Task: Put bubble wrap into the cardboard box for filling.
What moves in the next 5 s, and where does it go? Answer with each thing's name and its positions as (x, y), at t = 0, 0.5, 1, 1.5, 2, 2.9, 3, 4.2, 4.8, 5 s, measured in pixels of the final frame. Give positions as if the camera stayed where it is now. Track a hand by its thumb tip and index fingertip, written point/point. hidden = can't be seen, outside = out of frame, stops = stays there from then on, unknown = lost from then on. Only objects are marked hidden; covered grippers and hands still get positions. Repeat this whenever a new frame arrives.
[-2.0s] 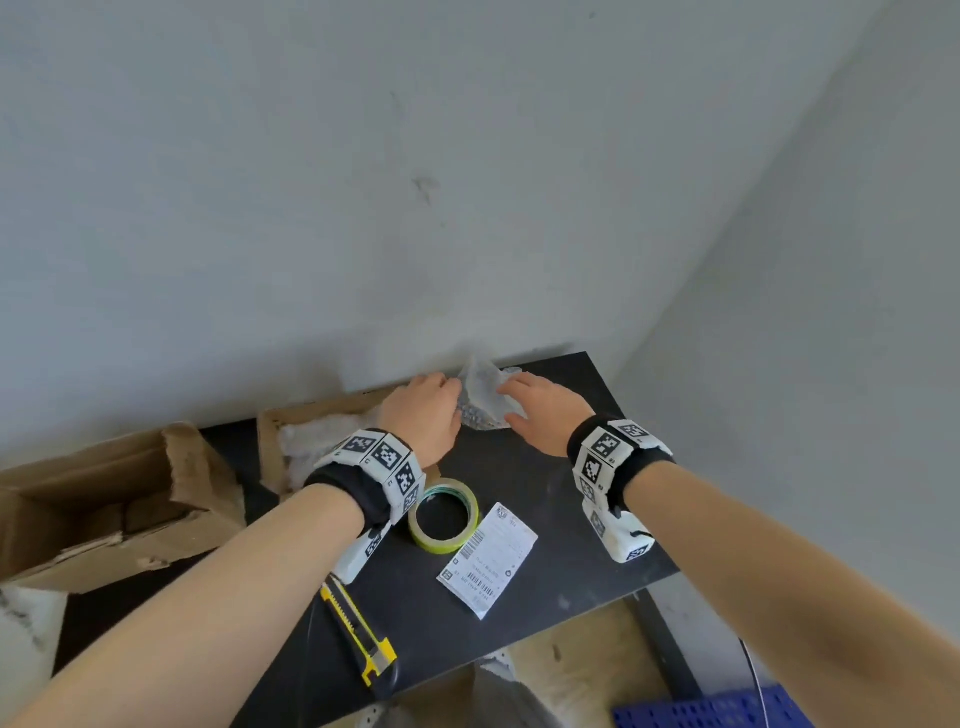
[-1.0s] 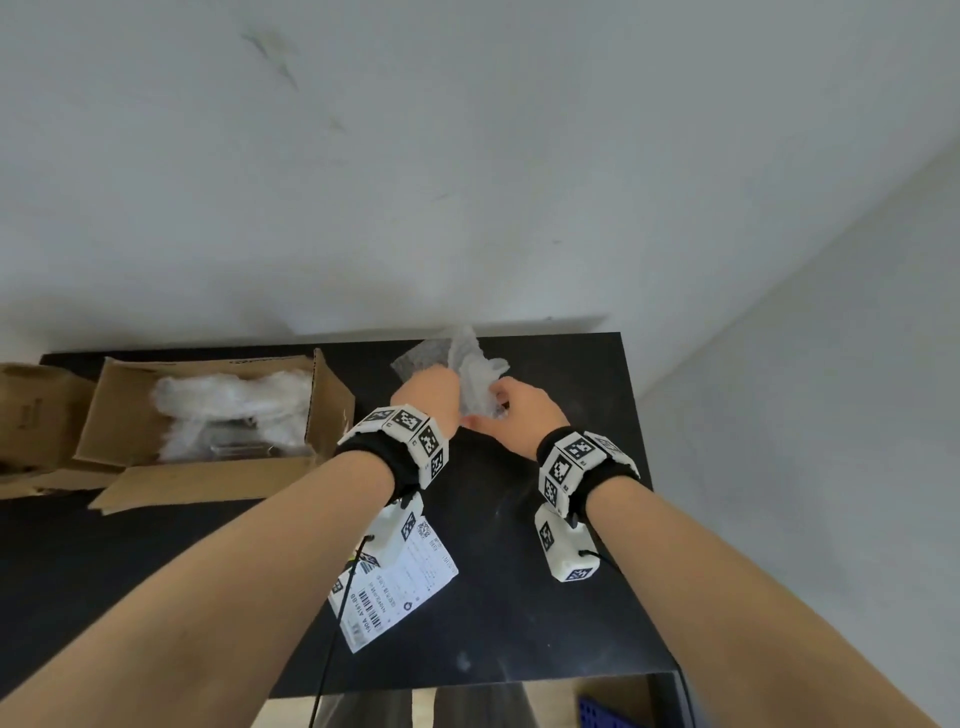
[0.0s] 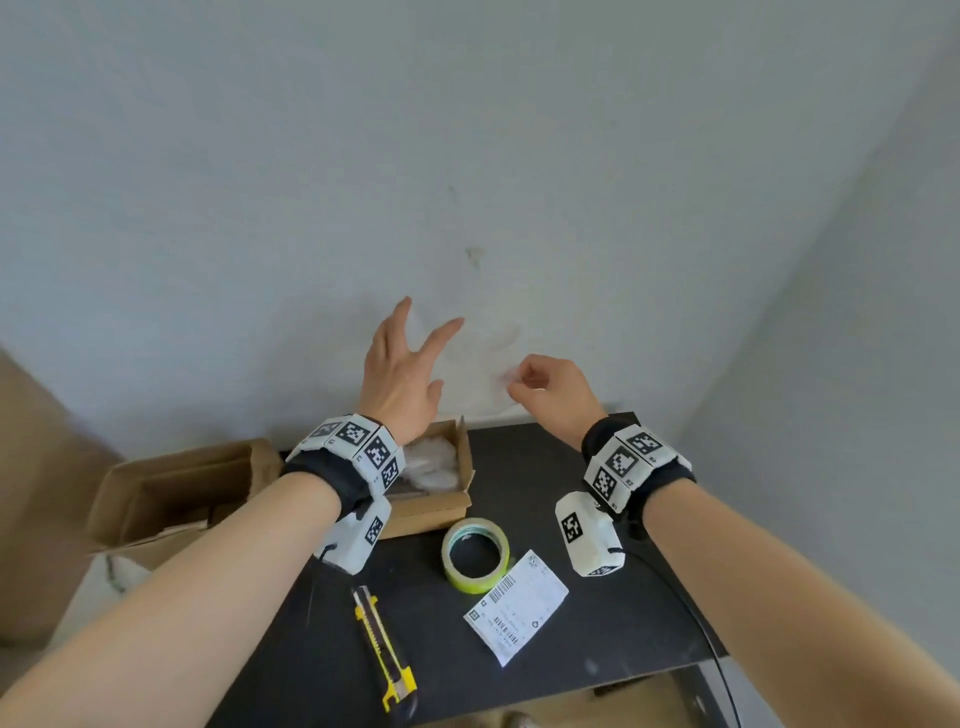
sheet of bubble wrap: (477, 375) (395, 440) (401, 441) (387, 420) (392, 446) (392, 454) (388, 461) (405, 463) (391, 469) (389, 467)
left hand: (436, 377)/(454, 317) (366, 429)/(359, 381) (370, 417)/(370, 418) (355, 415)/(349, 411) (336, 478)/(360, 469) (372, 490)/(400, 479) (384, 498)/(411, 484) (338, 504)/(360, 492) (379, 504)/(408, 494) (389, 497)/(413, 484)
right hand: (510, 386)/(515, 391) (450, 423)/(446, 427) (460, 401)/(452, 393) (430, 400)/(419, 393) (449, 452)/(434, 457) (438, 468)/(428, 454) (443, 467)/(425, 433) (466, 490)/(434, 480) (446, 460)/(422, 442) (445, 450)/(430, 428)

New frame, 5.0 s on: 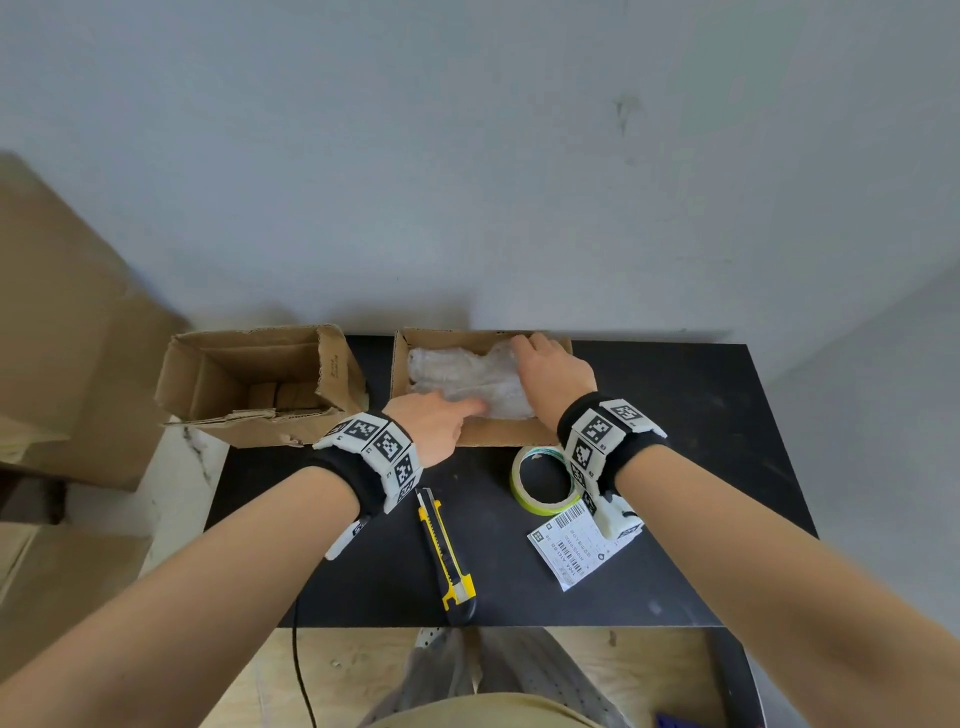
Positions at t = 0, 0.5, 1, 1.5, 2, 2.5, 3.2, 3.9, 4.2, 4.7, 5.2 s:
sheet of bubble wrap: (468, 378) (466, 379) (485, 382) (485, 382) (481, 383) (479, 382) (476, 374) (476, 365) (477, 364) (480, 373) (490, 374)
left hand: (467, 413)/(493, 401) (497, 421)/(501, 411) (477, 417)/(465, 413) (460, 423)/(456, 409) (447, 433)/(437, 422) (453, 434)/(448, 398) (472, 406)/(448, 356) (484, 419)/(492, 394) (485, 424)/(486, 392) (472, 414)/(458, 401) (452, 425)/(409, 356)
right hand: (533, 368)/(518, 340) (525, 388)/(515, 370) (523, 420)/(527, 423) (553, 413)/(524, 413) (551, 438)/(523, 412) (535, 433)/(536, 424) (510, 410)/(510, 367) (506, 411)/(499, 384) (501, 416)/(493, 392) (517, 408)/(525, 388) (553, 413)/(579, 354)

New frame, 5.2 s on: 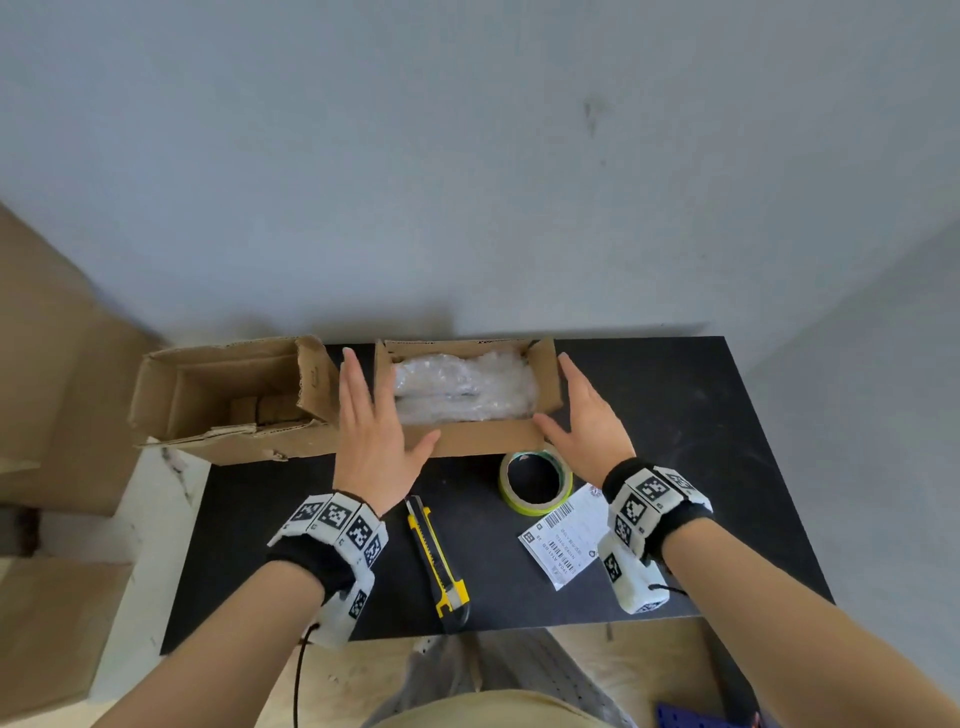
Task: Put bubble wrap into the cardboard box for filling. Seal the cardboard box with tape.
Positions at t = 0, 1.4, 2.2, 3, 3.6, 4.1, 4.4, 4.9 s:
small cardboard box: (466, 396) (465, 391) (481, 396) stops
left hand: (437, 431)/(390, 364) (443, 437)/(420, 395) (438, 402)/(410, 358) (441, 402)/(456, 368) (469, 420)/(497, 373) (470, 421)/(496, 377) (469, 420)/(491, 378) (469, 422)/(487, 377)
right hand: (537, 414)/(561, 354) (524, 387)/(515, 355) (535, 397)/(542, 349) (533, 396)/(533, 357) (536, 414)/(524, 365) (523, 438)/(533, 428) (516, 513)/(519, 490) (546, 480)/(532, 476)

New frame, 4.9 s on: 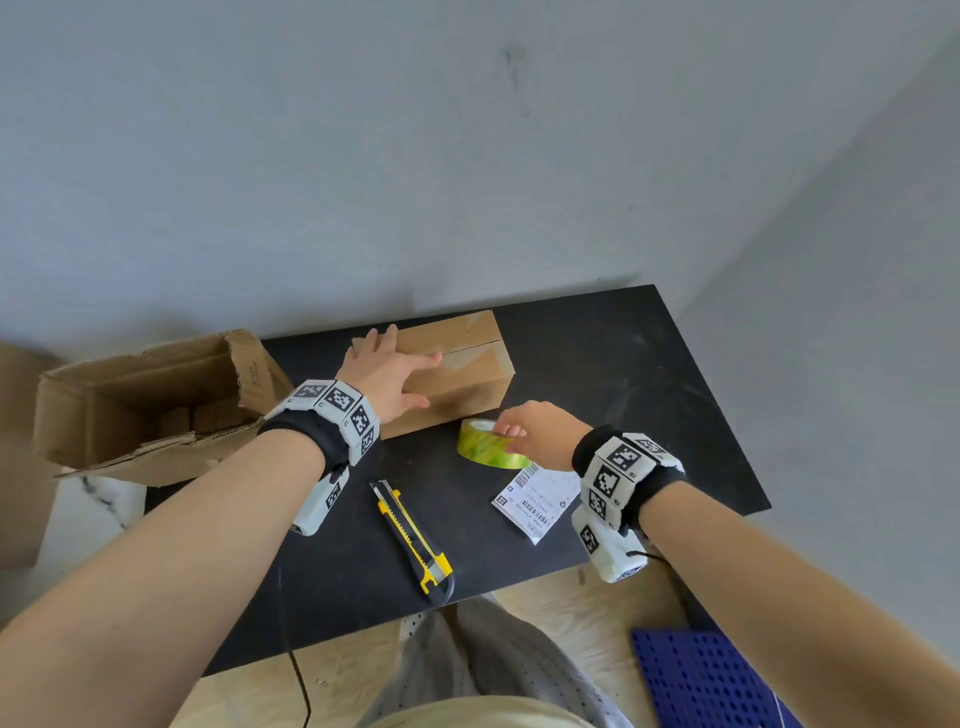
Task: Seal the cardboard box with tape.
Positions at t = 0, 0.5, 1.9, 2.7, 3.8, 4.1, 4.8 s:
yellow-green tape roll: (494, 443) (500, 341) (436, 321) (424, 333) (445, 333) (458, 332) (425, 340)
left hand: (428, 398)/(440, 350) (437, 397)/(442, 355) (410, 338)/(409, 324) (413, 347)/(402, 331) (421, 343)/(421, 337) (429, 332)/(427, 329) (392, 355)/(404, 323)
right hand: (512, 442)/(498, 441) (525, 330)/(504, 320) (481, 343)/(483, 331) (483, 321)/(473, 323) (523, 321)/(536, 307) (538, 317)/(559, 309) (529, 314)/(519, 321)

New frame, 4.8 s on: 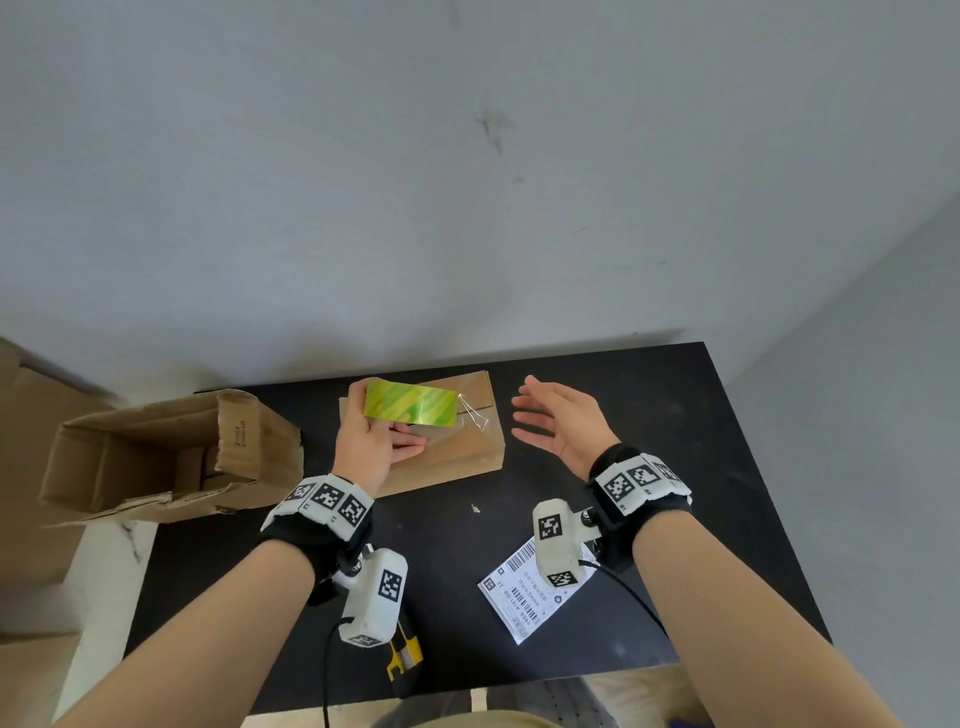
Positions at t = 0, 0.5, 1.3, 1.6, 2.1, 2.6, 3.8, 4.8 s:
yellow-green tape roll: (411, 405) (414, 402) (422, 401) (426, 398) (435, 394) (435, 391) (386, 408) (368, 410)
left hand: (376, 420)/(391, 387) (384, 416)/(398, 391) (396, 412)/(393, 391) (400, 407)/(398, 392) (408, 401)/(410, 401) (411, 405)/(403, 383) (350, 413)/(347, 387) (394, 417)/(362, 407)
right hand: (524, 386)/(517, 389) (485, 398)/(484, 398) (520, 392)/(539, 372) (509, 406)/(525, 387) (495, 413)/(511, 401) (482, 441)/(486, 368) (493, 467)/(473, 380) (480, 468)/(453, 377)

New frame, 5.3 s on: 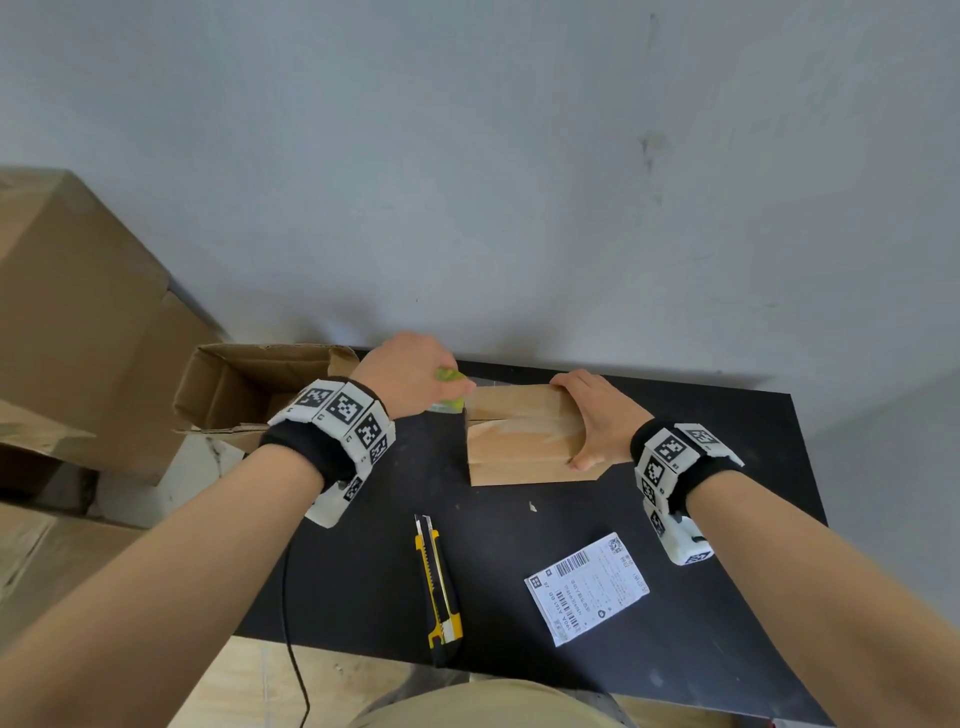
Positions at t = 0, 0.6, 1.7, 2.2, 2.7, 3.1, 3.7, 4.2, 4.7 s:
small cardboard box: (533, 434) (532, 433) (533, 432) (535, 431) (551, 433) (549, 429) (529, 407) (524, 411) (520, 420)
yellow-green tape roll: (444, 389) (445, 412) (448, 412) (448, 425) (456, 437) (457, 431) (438, 467) (421, 484) (420, 488)
left hand: (474, 375)/(451, 380) (471, 409)/(439, 407) (467, 405)/(446, 400) (469, 405)/(462, 411) (472, 414)/(470, 425) (468, 427)/(466, 419) (452, 450)/(456, 452) (444, 467)/(446, 450) (445, 474)/(448, 453)
right hand: (568, 467)/(553, 382) (566, 468)/(554, 380) (567, 469)/(554, 381) (550, 469)/(542, 378) (474, 471)/(476, 389) (486, 469)/(522, 389) (495, 466)/(491, 402) (492, 472)/(489, 419) (410, 589)/(441, 546)

